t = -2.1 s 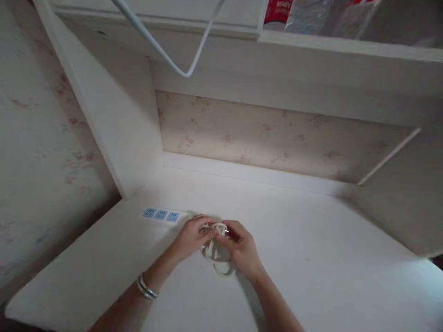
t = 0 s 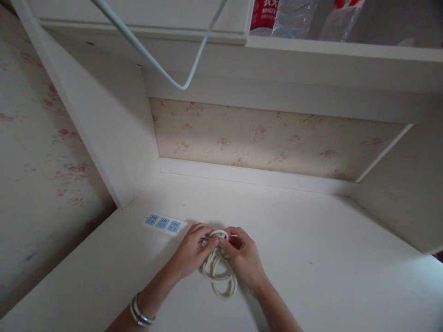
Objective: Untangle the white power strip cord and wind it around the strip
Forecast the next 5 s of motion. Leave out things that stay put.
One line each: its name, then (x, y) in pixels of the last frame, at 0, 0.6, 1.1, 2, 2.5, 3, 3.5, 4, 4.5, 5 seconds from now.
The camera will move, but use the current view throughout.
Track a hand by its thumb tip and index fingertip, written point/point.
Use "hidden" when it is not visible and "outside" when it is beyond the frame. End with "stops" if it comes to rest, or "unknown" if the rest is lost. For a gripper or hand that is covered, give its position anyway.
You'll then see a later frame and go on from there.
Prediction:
white power strip with cord: (214, 255) (213, 257) (212, 258) (213, 257) (213, 257) (212, 252) (219, 244) (217, 246) stops
left hand: (216, 239)/(217, 236) (216, 239)/(212, 240) (213, 235)/(213, 238) (215, 240)/(212, 239) (213, 237)/(212, 237) (206, 229)/(209, 230) (209, 242)/(216, 230) (210, 239)/(217, 235) (210, 234)/(215, 233) (208, 231)/(213, 228)
right hand: (221, 239)/(222, 236) (219, 243)/(220, 243) (220, 238)/(222, 242) (220, 246)/(220, 237) (221, 241)/(222, 237) (227, 237)/(227, 236) (236, 229)/(237, 224) (235, 233)/(232, 228) (224, 243)/(217, 236) (219, 249)/(217, 241)

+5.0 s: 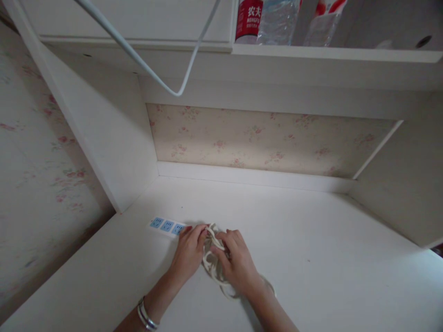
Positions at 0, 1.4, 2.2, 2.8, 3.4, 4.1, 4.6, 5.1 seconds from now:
white power strip with cord: (211, 245) (207, 251) (212, 238) (212, 238) (221, 241) (217, 241) (215, 238) (216, 236)
left hand: (205, 231)/(211, 229) (211, 236)/(212, 248) (212, 239)/(212, 225) (210, 234)/(214, 240) (217, 247)/(220, 250) (213, 249)/(221, 234) (211, 250)/(218, 237) (210, 232)/(213, 238)
right hand: (215, 249)/(213, 241) (206, 263)/(209, 258) (222, 246)/(216, 247) (214, 250)/(214, 245) (243, 221)/(235, 224) (235, 230)/(231, 230) (237, 226)/(236, 222) (233, 233)/(225, 232)

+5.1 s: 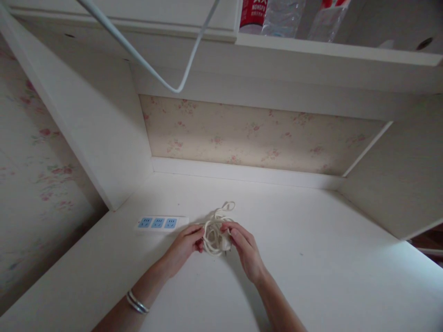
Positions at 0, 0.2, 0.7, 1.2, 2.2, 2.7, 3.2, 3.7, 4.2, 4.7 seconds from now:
right hand: (230, 230)/(223, 229) (229, 226)/(230, 221) (224, 234)/(222, 225) (214, 242)/(209, 226) (223, 240)/(215, 232) (225, 244)/(211, 230) (222, 236)/(220, 223) (221, 239)/(215, 229) (215, 243)/(212, 240) (218, 238)/(211, 233)

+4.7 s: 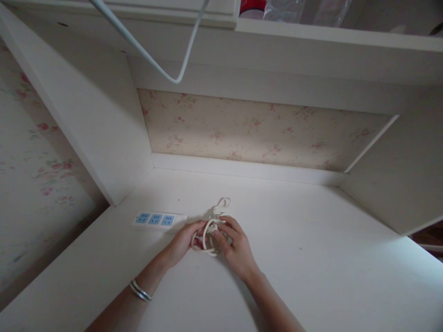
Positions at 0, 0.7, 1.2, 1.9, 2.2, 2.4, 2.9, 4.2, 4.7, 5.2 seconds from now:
white power strip with cord: (209, 231) (211, 230) (209, 235) (209, 232) (209, 229) (210, 223) (217, 218) (216, 217) (220, 216) (220, 214)
left hand: (207, 223)/(215, 228) (211, 226)/(215, 224) (204, 224)/(201, 221) (191, 210)/(192, 211) (191, 210)/(192, 210) (192, 211)/(194, 204) (210, 241)/(211, 225) (199, 225)/(192, 221) (201, 227)/(195, 227) (209, 235)/(204, 236)
right hand: (218, 232)/(211, 227) (216, 233)/(219, 222) (232, 219)/(230, 217) (220, 250)/(222, 252) (223, 241)/(225, 253) (227, 230)/(226, 238) (233, 220)/(231, 228) (218, 237)/(225, 227) (219, 234)/(228, 226) (225, 226)/(226, 230)

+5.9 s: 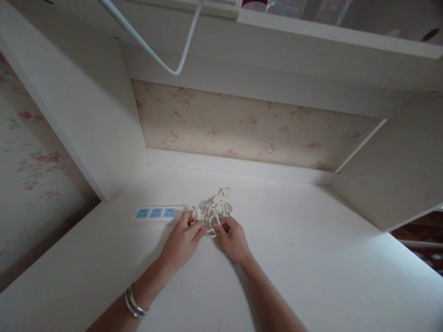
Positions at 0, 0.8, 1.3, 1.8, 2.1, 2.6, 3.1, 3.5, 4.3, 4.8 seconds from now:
left hand: (205, 229)/(206, 227) (200, 232)/(201, 231) (205, 229)/(206, 228) (203, 234)/(208, 219) (205, 232)/(208, 220) (207, 235)/(209, 226) (209, 232)/(211, 221) (211, 234)/(209, 216) (209, 233)/(210, 218) (201, 221)/(205, 214)
right hand: (217, 224)/(220, 230) (221, 219)/(223, 227) (210, 230)/(209, 238) (215, 227)/(211, 230) (215, 226)/(211, 230) (212, 230)/(208, 231) (212, 229)/(207, 231) (218, 231)/(212, 226) (225, 220)/(218, 213) (230, 221)/(222, 213)

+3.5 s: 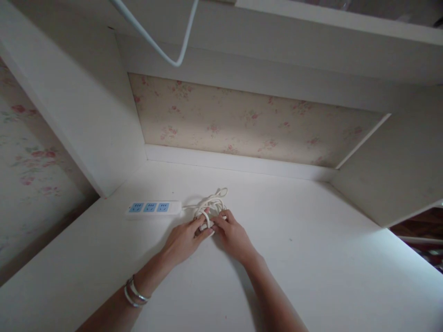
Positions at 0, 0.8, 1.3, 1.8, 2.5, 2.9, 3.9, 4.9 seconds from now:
white power strip with cord: (208, 207) (207, 209) (209, 212) (209, 216) (210, 218) (209, 217) (205, 209) (206, 207)
left hand: (210, 229)/(208, 211) (208, 228)/(209, 213) (199, 217)/(203, 210) (203, 220)/(205, 217) (201, 223)/(207, 216) (204, 222)/(192, 230) (202, 243)/(181, 246) (210, 254)/(209, 247)
right hand: (217, 226)/(210, 221) (224, 216)/(216, 209) (228, 216)/(220, 208) (240, 208)/(239, 202) (220, 219)/(216, 218) (213, 226)/(212, 222) (245, 203)/(248, 204) (238, 209)/(241, 204)

